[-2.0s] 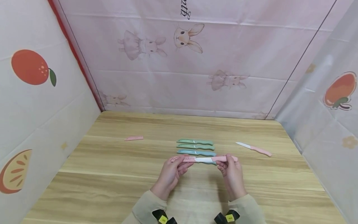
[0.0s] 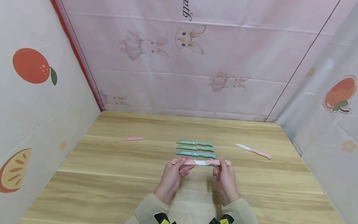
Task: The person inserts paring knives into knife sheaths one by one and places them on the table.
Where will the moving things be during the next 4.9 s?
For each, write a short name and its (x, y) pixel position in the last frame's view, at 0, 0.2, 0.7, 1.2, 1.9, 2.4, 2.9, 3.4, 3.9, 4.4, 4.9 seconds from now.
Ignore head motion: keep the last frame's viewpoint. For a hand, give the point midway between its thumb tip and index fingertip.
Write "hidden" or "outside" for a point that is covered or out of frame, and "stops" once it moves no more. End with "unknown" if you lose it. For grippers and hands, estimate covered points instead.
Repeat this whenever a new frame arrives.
right hand: (216, 159) (215, 159) (215, 159) (213, 159) (212, 159) (211, 159) (211, 161) (208, 162) (208, 162) (209, 162) (218, 160)

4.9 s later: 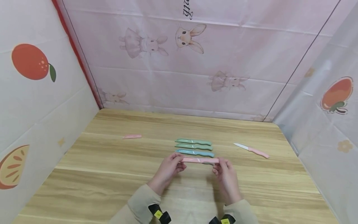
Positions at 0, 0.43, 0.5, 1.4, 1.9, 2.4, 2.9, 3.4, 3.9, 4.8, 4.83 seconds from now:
pink paring knife: (202, 161) (200, 160) (199, 162) (197, 167) stops
pink knife sheath: (189, 160) (186, 159) (185, 160) (185, 166) (185, 166) (185, 166) (185, 166) (185, 166) (185, 166) hidden hidden
pink paring knife: (251, 150) (251, 150) (251, 150) (251, 150) (251, 150) (251, 150) (251, 150) (249, 152) (249, 151) (226, 165) (226, 165)
pink knife sheath: (133, 136) (133, 136) (133, 136) (133, 136) (133, 136) (134, 137) (135, 140) (157, 147) (176, 158) (189, 166) (189, 166)
left hand: (181, 156) (176, 159) (176, 161) (174, 165) (136, 137) (129, 140) (133, 142) (153, 147) (175, 156) (187, 163) (187, 163)
right hand: (217, 159) (215, 162) (214, 165) (212, 171) (212, 171) (233, 160) (257, 154) (256, 159) (253, 154) (237, 160) (237, 160)

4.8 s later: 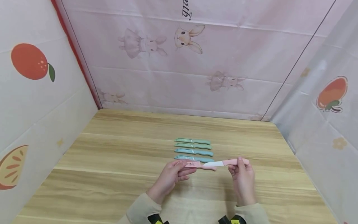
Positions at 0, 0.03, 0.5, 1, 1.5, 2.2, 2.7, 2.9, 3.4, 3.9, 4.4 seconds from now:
pink paring knife: (225, 163) (225, 163) (222, 163) (219, 164) (216, 164) (215, 164) (215, 164) (214, 164) (214, 166) (210, 166) (208, 166)
right hand: (236, 158) (236, 158) (232, 158) (227, 160) (226, 161) (223, 161) (223, 161) (223, 161) (220, 162) stops

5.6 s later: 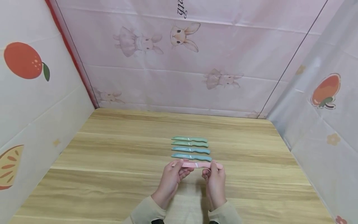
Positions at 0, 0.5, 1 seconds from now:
pink paring knife: (200, 165) (201, 165) (195, 171)
left hand: (183, 160) (186, 167) (180, 169)
right hand: (209, 162) (209, 161) (200, 171)

